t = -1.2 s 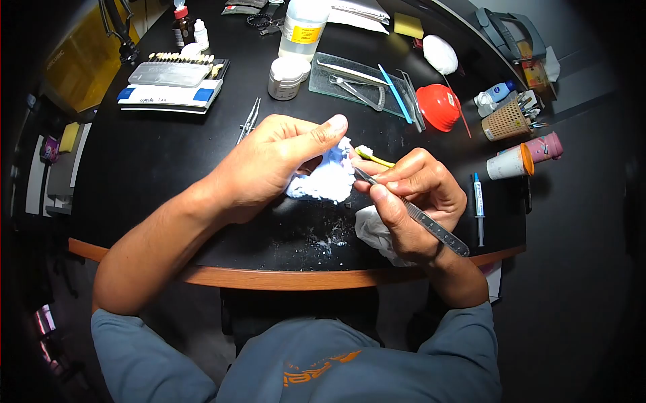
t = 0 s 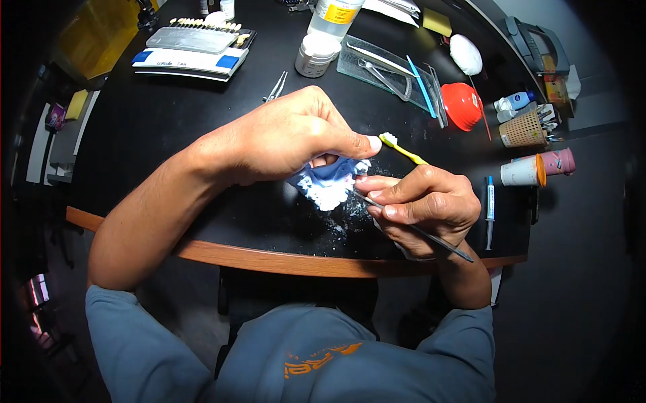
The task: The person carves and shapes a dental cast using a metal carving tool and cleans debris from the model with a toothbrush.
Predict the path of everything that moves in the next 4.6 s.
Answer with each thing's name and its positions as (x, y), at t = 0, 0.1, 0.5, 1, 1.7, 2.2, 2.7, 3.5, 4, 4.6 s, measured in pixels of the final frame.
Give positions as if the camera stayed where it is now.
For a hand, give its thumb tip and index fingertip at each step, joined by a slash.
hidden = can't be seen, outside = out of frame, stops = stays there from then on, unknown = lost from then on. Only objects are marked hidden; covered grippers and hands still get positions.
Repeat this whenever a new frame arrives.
light blue dental cast: (327, 179) (328, 180) (326, 181) (322, 184) (323, 190) (324, 191) (329, 184) (352, 165) stops
metal carving scalpel: (414, 228) (412, 229) (416, 231) (408, 232) (405, 242) (407, 242) (418, 239) (425, 216) stops
left hand: (381, 146)/(335, 183) (382, 148)/(341, 184) (379, 149)/(342, 183) (377, 155)/(319, 183) (366, 164)/(309, 185) (372, 163)/(313, 185) (376, 149)/(361, 184) (366, 114)/(360, 155) (366, 112)/(367, 150) (374, 117)/(365, 153)
right hand: (375, 213)/(381, 210) (376, 213)/(382, 211) (373, 216)/(382, 212) (369, 216)/(373, 216) (367, 223)/(374, 222) (370, 223)/(379, 223) (375, 220)/(387, 217) (392, 185)/(412, 197) stops

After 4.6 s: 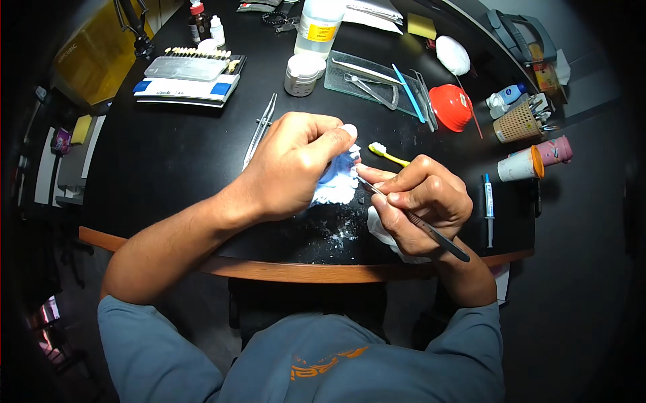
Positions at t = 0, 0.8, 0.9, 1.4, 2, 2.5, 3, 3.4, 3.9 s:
light blue dental cast: (337, 177) (339, 174) (339, 175) (318, 160) (319, 157) (322, 161) (339, 163) (338, 160) (321, 160)
metal carving scalpel: (413, 218) (409, 219) (412, 216) (433, 173) (493, 135) (525, 223) (478, 256) (446, 245) (448, 252)
left hand: (354, 131)/(350, 165) (350, 128)/(351, 159) (349, 125)/(352, 161) (340, 163)/(335, 155) (343, 176)/(351, 150) (346, 182)/(345, 155) (361, 184)/(371, 159) (360, 163)/(362, 145) (340, 138)/(344, 137)
right hand: (376, 196)/(394, 204) (374, 193)/(394, 203) (377, 193)/(397, 202) (414, 160)/(421, 154) (477, 119)/(476, 122) (521, 211)/(518, 206) (474, 256)/(477, 248) (436, 249)/(450, 239) (482, 266)/(491, 255)

